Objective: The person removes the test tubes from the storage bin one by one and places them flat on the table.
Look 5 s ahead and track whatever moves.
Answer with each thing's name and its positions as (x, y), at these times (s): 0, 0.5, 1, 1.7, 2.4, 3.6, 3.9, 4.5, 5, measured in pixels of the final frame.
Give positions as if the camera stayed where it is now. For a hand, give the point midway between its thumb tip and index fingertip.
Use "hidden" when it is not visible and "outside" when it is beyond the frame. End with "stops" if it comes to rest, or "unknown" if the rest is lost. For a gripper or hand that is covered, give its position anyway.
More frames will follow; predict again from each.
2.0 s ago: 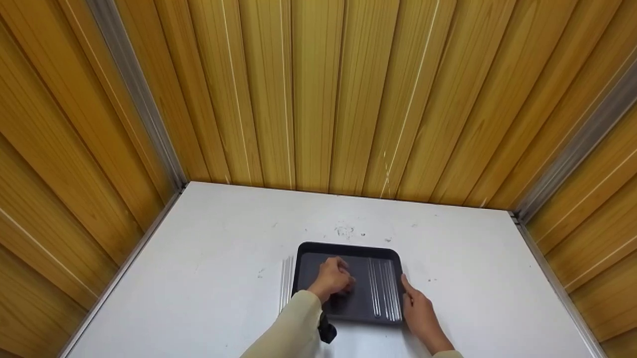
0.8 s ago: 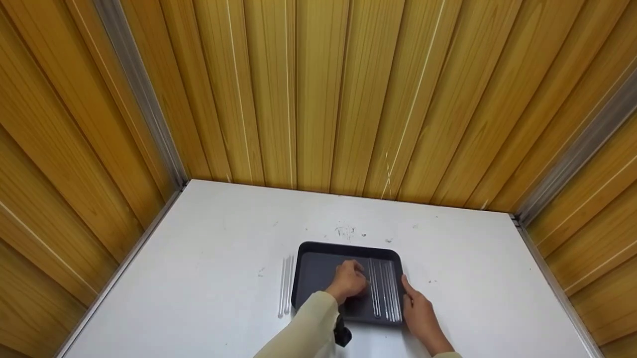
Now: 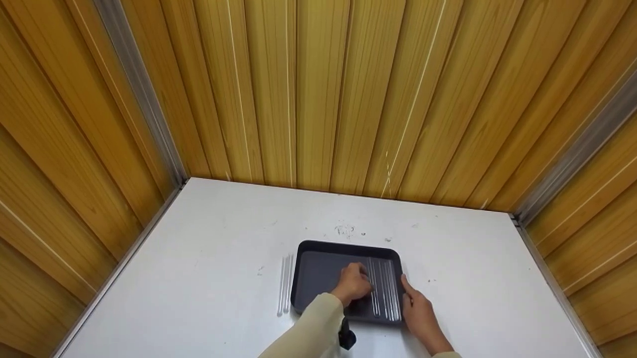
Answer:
clear glass test tube: (374, 287) (378, 287) (379, 286) (379, 287) (379, 287) (362, 278) (359, 277) (349, 275) (344, 274)
left hand: (375, 284) (382, 287) (383, 284) (382, 284) (383, 283) (367, 278) (364, 277) (355, 274) (350, 273)

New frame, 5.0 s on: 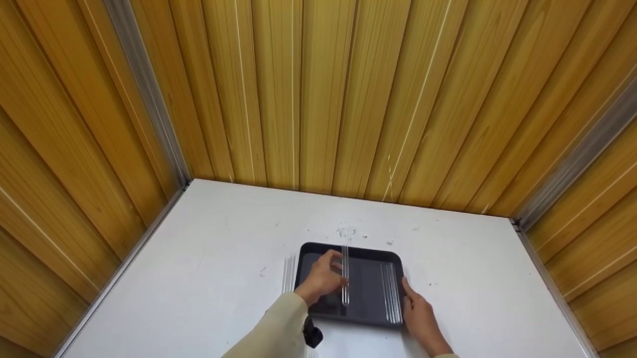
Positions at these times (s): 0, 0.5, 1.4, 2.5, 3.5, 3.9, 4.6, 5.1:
clear glass test tube: (345, 275) (338, 274) (322, 275) (297, 277) (281, 282) (278, 284) stops
left hand: (351, 275) (345, 273) (328, 275) (303, 275) (286, 281) stops

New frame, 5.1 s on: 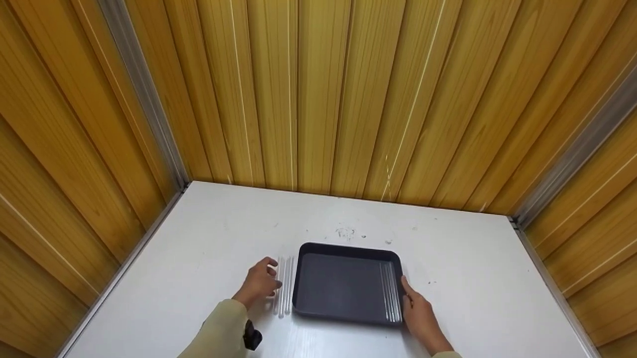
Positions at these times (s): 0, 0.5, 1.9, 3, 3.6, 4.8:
left hand: (284, 279) (286, 277) (316, 271) (336, 278) (343, 282) (360, 289)

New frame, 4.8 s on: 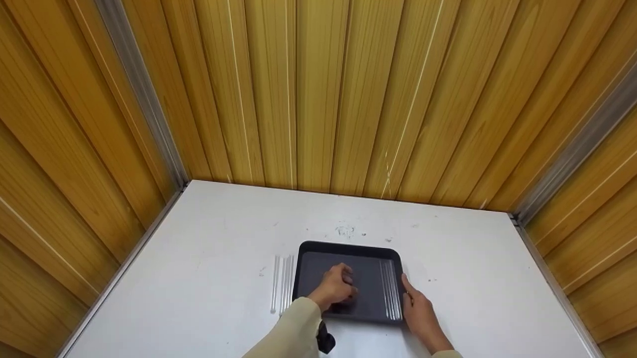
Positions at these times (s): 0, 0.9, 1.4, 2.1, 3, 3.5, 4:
clear glass test tube: (385, 288) (385, 288) (385, 288) (385, 288) (387, 289) (382, 288) (372, 285)
left hand: (360, 287) (376, 289) (379, 289) (384, 287) (390, 289) (387, 288) (378, 285)

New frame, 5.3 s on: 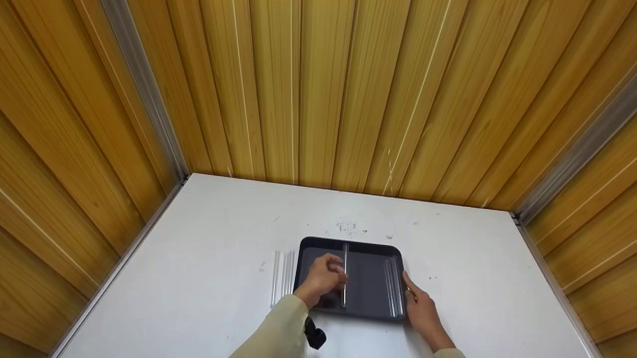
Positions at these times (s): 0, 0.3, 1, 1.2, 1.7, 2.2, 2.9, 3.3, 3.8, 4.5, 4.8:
clear glass test tube: (344, 274) (335, 270) (314, 267) (307, 267) (291, 268) (277, 268) (268, 271) (272, 272) (271, 272) (256, 275) (256, 275)
left hand: (350, 275) (342, 269) (320, 265) (313, 265) (296, 267) (283, 270) (273, 271) (274, 271) (273, 272) (275, 264) (286, 263)

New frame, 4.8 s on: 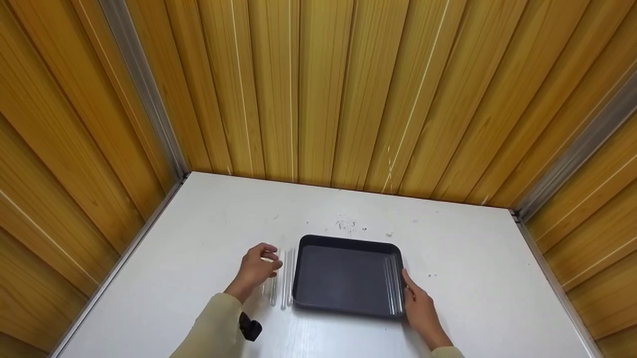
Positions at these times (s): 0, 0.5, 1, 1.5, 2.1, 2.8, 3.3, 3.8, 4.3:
left hand: (285, 261) (303, 261) (320, 264) (336, 268) (345, 272) (359, 279) (368, 283) (378, 288) (387, 291)

